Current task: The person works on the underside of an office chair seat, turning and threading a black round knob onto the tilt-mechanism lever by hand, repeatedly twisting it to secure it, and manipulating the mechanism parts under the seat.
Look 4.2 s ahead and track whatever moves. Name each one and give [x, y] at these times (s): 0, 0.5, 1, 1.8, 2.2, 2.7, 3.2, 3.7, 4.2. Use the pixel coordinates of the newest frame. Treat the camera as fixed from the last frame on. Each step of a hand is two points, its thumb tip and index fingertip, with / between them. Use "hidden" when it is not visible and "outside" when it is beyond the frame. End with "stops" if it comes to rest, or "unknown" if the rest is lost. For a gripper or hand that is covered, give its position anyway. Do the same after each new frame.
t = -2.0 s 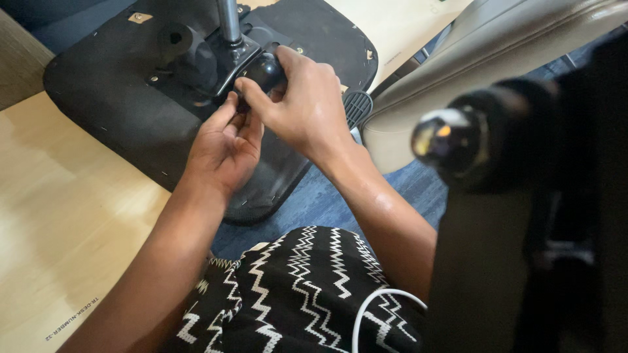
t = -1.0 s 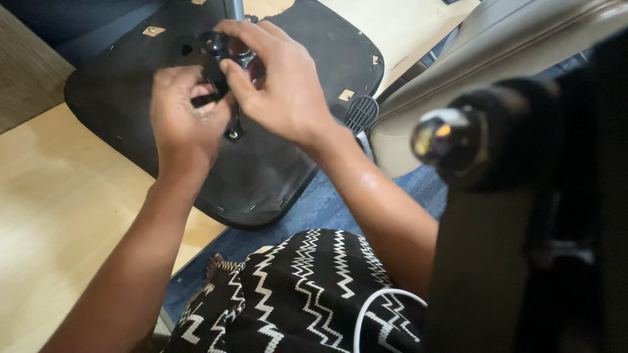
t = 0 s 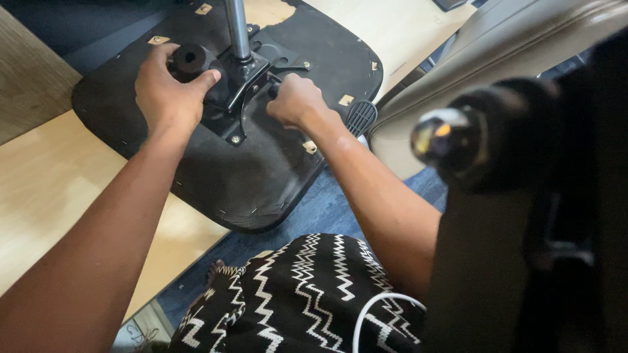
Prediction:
black-handled screwdriver: [278, 92] [275, 117] [284, 155] [260, 163] [256, 173] [292, 99] [266, 56] [264, 58] [256, 68]
black office chair seat with tilt mechanism: [234, 90] [233, 90] [233, 99] [232, 106] [229, 107] [213, 105] stops
left hand: [215, 74]/[179, 52] [204, 71]/[167, 46] [188, 77]/[162, 45] [167, 68]/[139, 32] [163, 63]/[135, 26] [201, 75]/[178, 44] [260, 88]/[258, 69] [271, 98]/[274, 92] [266, 100]/[271, 78]
right hand: [276, 106]/[287, 108] [267, 122]/[275, 125] [258, 138]/[266, 146] [208, 152]/[218, 158] [201, 154]/[215, 157] [287, 52]/[286, 50] [254, 38]/[260, 7] [250, 57]/[253, 26] [244, 70]/[246, 38]

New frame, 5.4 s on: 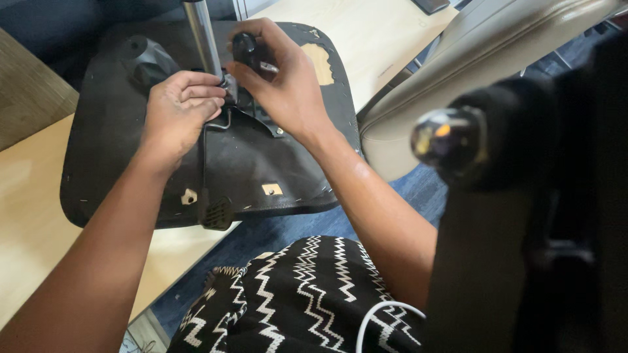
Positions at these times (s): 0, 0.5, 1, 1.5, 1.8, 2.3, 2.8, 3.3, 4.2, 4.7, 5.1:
black-handled screwdriver: [247, 71] [271, 72] [271, 72] [268, 72] [267, 75] [270, 76] [268, 80] [265, 80] [281, 78] [280, 81] [271, 82]
left hand: [216, 103]/[217, 81] [234, 110]/[235, 93] [238, 110]/[239, 94] [250, 108]/[248, 89] [268, 110]/[260, 82] [266, 95]/[263, 83] [268, 104]/[258, 71] [270, 101]/[275, 81] [286, 91]/[285, 82] [290, 92]/[282, 76] [272, 95]/[276, 81]
right hand: [233, 70]/[240, 38] [255, 61]/[263, 33] [253, 62]/[261, 34] [252, 64]/[259, 35] [252, 67]/[261, 35] [254, 69]/[264, 37] [253, 61]/[248, 22] [248, 63]/[243, 30] [270, 72]/[268, 38] [273, 72]/[270, 39] [267, 68]/[255, 34]

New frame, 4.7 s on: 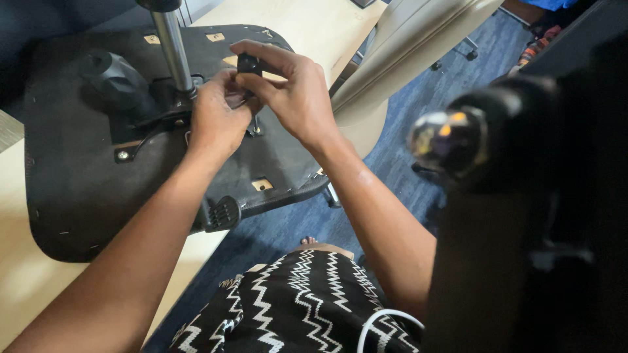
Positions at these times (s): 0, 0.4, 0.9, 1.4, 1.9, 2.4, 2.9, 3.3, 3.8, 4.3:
black-handled screwdriver: [251, 88] [242, 90] [232, 91] [226, 100] [220, 99] [226, 99] [225, 98] [229, 95] [226, 96] [224, 94]
left hand: [262, 97]/[251, 82] [244, 102]/[246, 88] [238, 107]/[234, 91] [233, 112]/[227, 92] [224, 113]/[219, 101] [232, 115]/[226, 100] [235, 115]/[229, 93] [234, 112]/[224, 98] [235, 110]/[225, 100] [232, 108]/[221, 93]
right hand: [245, 80]/[238, 47] [239, 76]/[223, 43] [219, 79]/[214, 55] [212, 90]/[204, 65] [209, 100]/[198, 79] [212, 98]/[200, 52] [222, 95]/[191, 66] [215, 85]/[212, 61] [215, 93]/[200, 66] [206, 87]/[212, 55]

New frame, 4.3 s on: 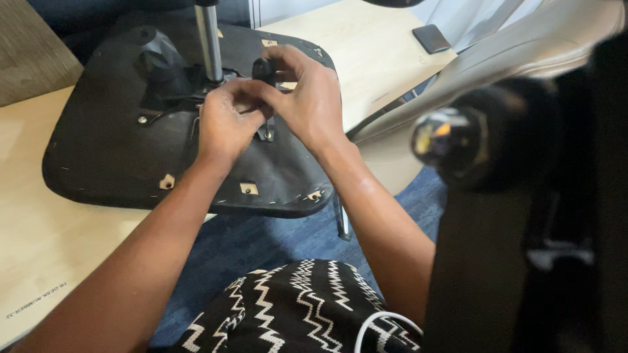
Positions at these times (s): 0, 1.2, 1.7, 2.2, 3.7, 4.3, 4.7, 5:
black-handled screwdriver: [265, 93] [261, 93] [264, 92] [263, 90] [271, 94] [276, 93] [275, 96] [280, 93]
left hand: [268, 108]/[262, 92] [262, 101]/[261, 87] [267, 103]/[257, 86] [260, 104]/[259, 87] [274, 110]/[266, 79] [281, 107]/[270, 85] [276, 111]/[276, 92] [272, 109]/[273, 92]
right hand: [252, 83]/[264, 56] [249, 82]/[261, 47] [248, 82]/[265, 46] [252, 76]/[256, 45] [259, 91]/[267, 52] [264, 85]/[290, 59] [267, 88]/[275, 62] [267, 77]/[292, 61]

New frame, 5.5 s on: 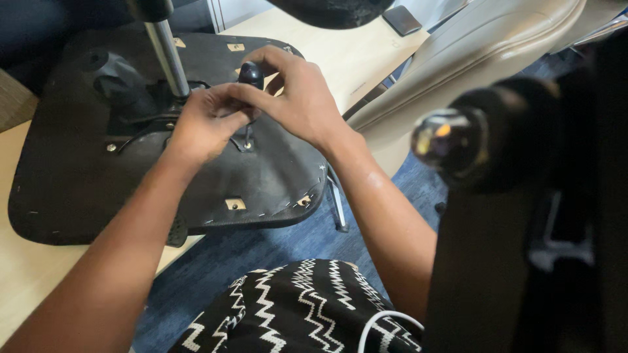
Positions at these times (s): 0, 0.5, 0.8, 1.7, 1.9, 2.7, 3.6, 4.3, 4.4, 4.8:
left hand: [250, 116]/[256, 103] [258, 113]/[257, 94] [255, 110]/[258, 94] [242, 107]/[250, 82] [243, 103]/[245, 71] [254, 103]/[244, 85] [259, 104]/[242, 78] [255, 106]/[237, 76] stops
right hand: [237, 90]/[250, 63] [236, 84]/[246, 62] [237, 82]/[248, 60] [233, 70]/[239, 45] [231, 68]/[233, 39] [237, 71]/[239, 44] [237, 83]/[263, 66] [243, 90]/[235, 51] [242, 88]/[234, 55] [241, 82]/[245, 45]

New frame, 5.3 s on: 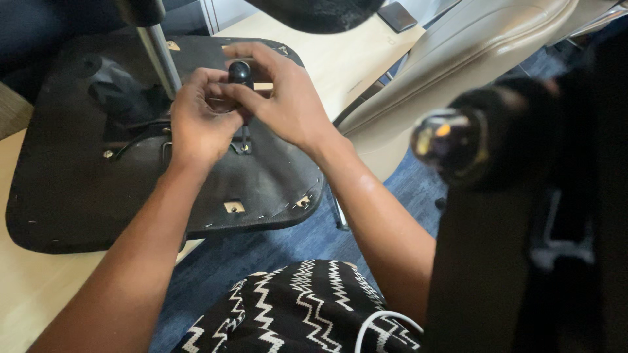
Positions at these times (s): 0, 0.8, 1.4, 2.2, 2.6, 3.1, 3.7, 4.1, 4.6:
black-handled screwdriver: [242, 100] [237, 99] [235, 99] [228, 98] [238, 100] [240, 98] [245, 99] [243, 104] [237, 102]
left hand: [253, 107]/[231, 81] [252, 105]/[231, 81] [246, 103]/[227, 69] [239, 105]/[213, 78] [241, 108]/[221, 71] [241, 105]/[222, 69] [253, 111]/[227, 74] [244, 112]/[228, 78] [239, 108]/[223, 76]
right hand: [229, 90]/[230, 53] [222, 78]/[224, 56] [232, 77]/[212, 48] [225, 82]/[217, 50] [220, 87]/[244, 68] [221, 87]/[222, 66] [236, 82]/[229, 55] [226, 91]/[229, 66] [220, 89]/[231, 58]

